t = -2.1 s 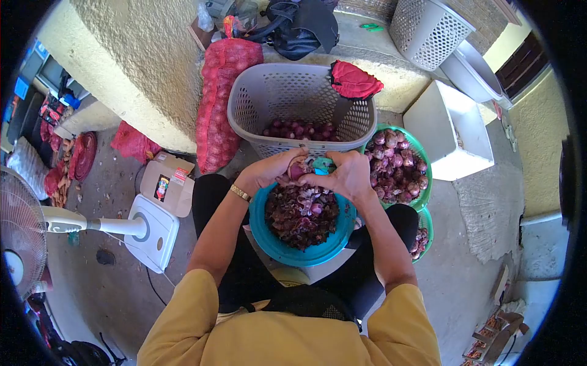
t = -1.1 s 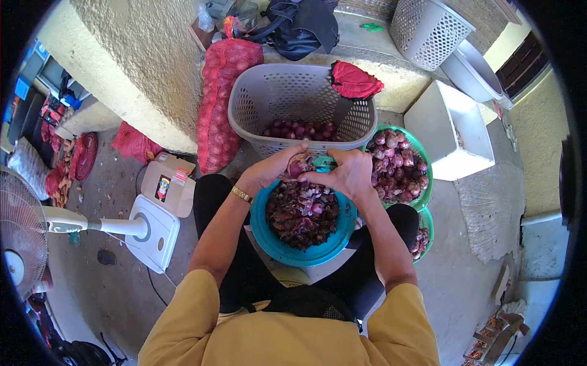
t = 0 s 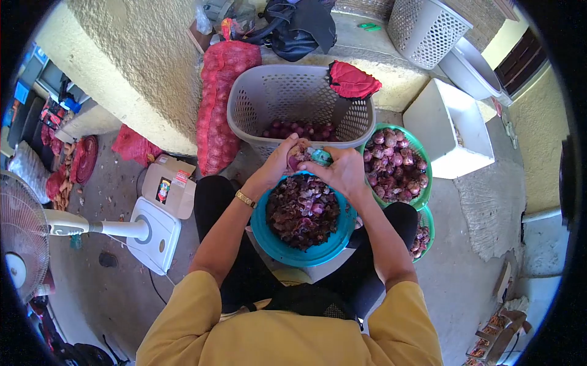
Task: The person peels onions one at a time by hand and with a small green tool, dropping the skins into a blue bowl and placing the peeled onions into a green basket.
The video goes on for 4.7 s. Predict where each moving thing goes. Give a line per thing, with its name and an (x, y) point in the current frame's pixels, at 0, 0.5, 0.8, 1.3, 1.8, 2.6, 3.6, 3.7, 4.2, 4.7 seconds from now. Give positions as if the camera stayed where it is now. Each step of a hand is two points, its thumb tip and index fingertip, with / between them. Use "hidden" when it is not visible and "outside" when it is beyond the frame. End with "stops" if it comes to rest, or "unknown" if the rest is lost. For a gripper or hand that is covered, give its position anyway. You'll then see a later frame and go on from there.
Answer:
red onion: (298, 157) (300, 150) (299, 152) (297, 149) (296, 146) (300, 153) (296, 167) (295, 167) (297, 161) (299, 157)
left hand: (294, 134)/(310, 148) (285, 133)/(305, 138) (286, 131)/(309, 142) (280, 130)/(302, 140) (279, 129)/(299, 135) (290, 130)/(310, 141) (305, 144)/(304, 171) (306, 145)/(302, 173) (298, 135)/(312, 159) (297, 133)/(315, 148)
right hand: (304, 168)/(320, 154) (298, 163)/(310, 151) (304, 162)/(315, 149) (297, 159)/(306, 158) (299, 149)/(301, 163) (303, 156)/(311, 154) (303, 176)/(317, 156) (302, 176)/(318, 156) (302, 165)/(312, 156) (305, 168)/(317, 151)

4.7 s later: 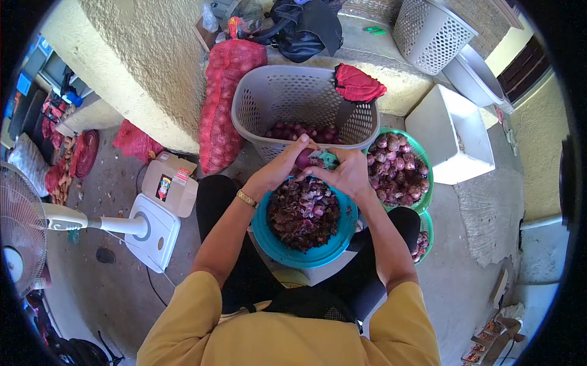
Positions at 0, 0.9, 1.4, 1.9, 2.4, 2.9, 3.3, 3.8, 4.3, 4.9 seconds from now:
red onion: (305, 159) (302, 158) (293, 143) (302, 137) (307, 133) (301, 130) (308, 134) (310, 135) stops
small green-handled knife: (327, 158) (323, 166) (322, 185) (336, 156) (341, 135) (328, 143) (328, 145) stops
left hand: (305, 135)/(321, 150) (300, 130)/(309, 158) (285, 119)/(305, 142) (291, 125)/(305, 124) (308, 146)/(310, 118) (310, 146)/(300, 114) (314, 150)/(308, 117) (317, 153)/(310, 118) (314, 152)/(308, 120) (316, 156)/(311, 125)
right hand: (311, 170)/(323, 153) (308, 176)/(320, 163) (311, 204)/(329, 186) (319, 166)/(329, 158) (339, 142)/(333, 146) (330, 152)/(322, 138) (331, 151)/(324, 133) stops

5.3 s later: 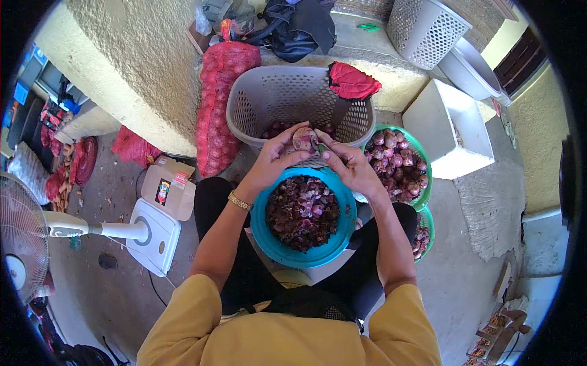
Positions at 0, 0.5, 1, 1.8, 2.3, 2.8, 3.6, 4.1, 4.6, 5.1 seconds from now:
red onion: (305, 140) (304, 138) (302, 138) (299, 150) (298, 144) (299, 145) (299, 143) (298, 145) (300, 150) (287, 137)
small green-handled knife: (321, 148) (320, 149) (320, 149) (314, 152) (314, 152) (316, 154) (316, 150) (315, 151) (315, 152) (329, 187)
left hand: (307, 155)/(307, 124) (302, 141)/(303, 121) (300, 142)/(302, 123) (291, 135)/(309, 138) (307, 154)/(304, 130) (310, 159)/(300, 129) (304, 153)/(296, 126) (301, 153)/(293, 128) (294, 142)/(301, 137) (295, 153)/(288, 124)
right hand: (323, 157)/(317, 137) (322, 155)/(318, 132) (322, 156)/(316, 134) (315, 160)/(312, 153) (316, 158)/(308, 141) (318, 161)/(311, 140) (314, 156)/(309, 140) (315, 158)/(308, 147) (317, 157)/(310, 151) (325, 185)/(332, 188)

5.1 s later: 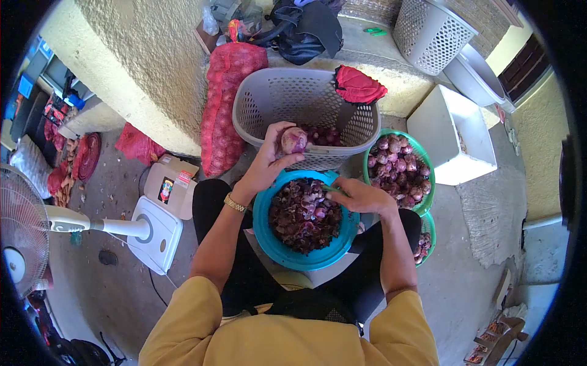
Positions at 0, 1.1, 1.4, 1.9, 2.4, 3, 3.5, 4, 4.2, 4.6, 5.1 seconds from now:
red onion: (293, 140) (306, 146) (306, 148) (300, 142) (292, 136) (291, 135) (293, 141) (295, 142) (298, 144) (293, 157) (300, 164)
small green-handled knife: (334, 190) (322, 158) (322, 154) (335, 152) (334, 165) (335, 159) (336, 164) (337, 168) (343, 148) (339, 159) (329, 165)
left hand: (302, 156)/(295, 126) (309, 165)/(308, 133) (310, 166)/(309, 134) (304, 160)/(304, 128) (297, 151)/(295, 124) (295, 148)/(293, 122) (298, 156)/(297, 127) (297, 157)/(295, 129) (296, 151)/(300, 132) (284, 136)/(306, 150) (297, 137)/(314, 152)
right hand: (330, 188)/(337, 191) (322, 162)/(318, 140) (324, 158)/(318, 143) (338, 146)/(324, 139) (332, 169)/(330, 138) (334, 163)/(336, 143) (333, 161)/(340, 174) (335, 171)/(333, 162) (342, 156)/(337, 151) (321, 167)/(335, 164) (308, 180)/(315, 155)

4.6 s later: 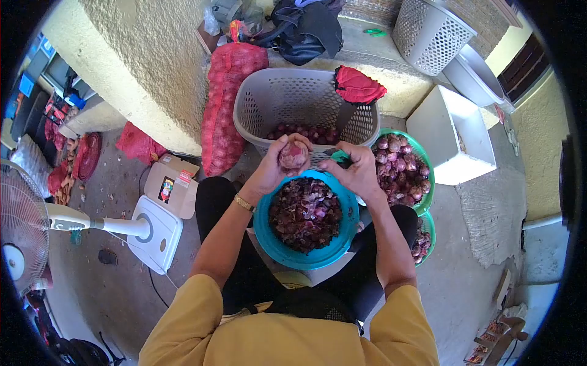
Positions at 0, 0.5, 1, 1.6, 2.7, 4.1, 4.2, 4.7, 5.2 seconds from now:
red onion: (293, 155) (301, 161) (301, 161) (295, 144) (305, 151) (298, 141) (299, 142) (303, 142) (303, 145)
small green-handled knife: (339, 157) (329, 162) (327, 165) (322, 174) (326, 161) (324, 181) (324, 181) (332, 176) (332, 169)
left hand: (285, 134)/(307, 148) (298, 135)/(315, 151) (299, 138)/(313, 155) (287, 129)/(304, 139) (296, 135)/(310, 142) (293, 135)/(303, 129) stops
right hand: (322, 164)/(335, 162) (308, 177)/(315, 153) (309, 174)/(324, 166) (306, 187)/(330, 177) (311, 165)/(324, 157) (310, 191)/(326, 182) (310, 194)/(329, 182) (315, 179)/(334, 176) (315, 190)/(336, 172)

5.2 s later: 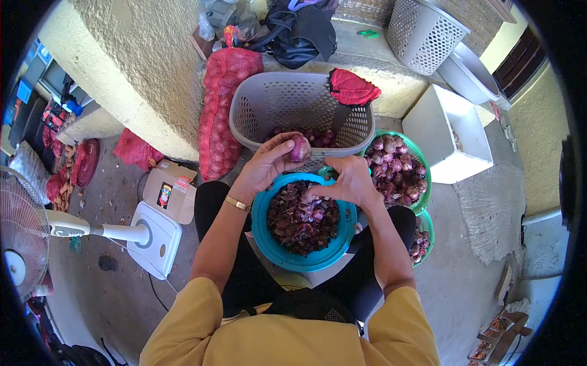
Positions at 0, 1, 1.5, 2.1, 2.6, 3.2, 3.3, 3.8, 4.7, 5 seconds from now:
red onion: (298, 148) (305, 163) (305, 159) (305, 167) (304, 169) (305, 169) (304, 168) (305, 162) stops
left hand: (290, 141)/(301, 134) (301, 159)/(310, 149) (298, 156)/(308, 147) (303, 159)/(312, 162) (304, 161)/(311, 164) (304, 161)/(311, 162) (304, 159)/(310, 162) (297, 150)/(309, 152) stops
right hand: (311, 192)/(331, 174) (314, 171)/(331, 167) (314, 175)/(334, 172) stops

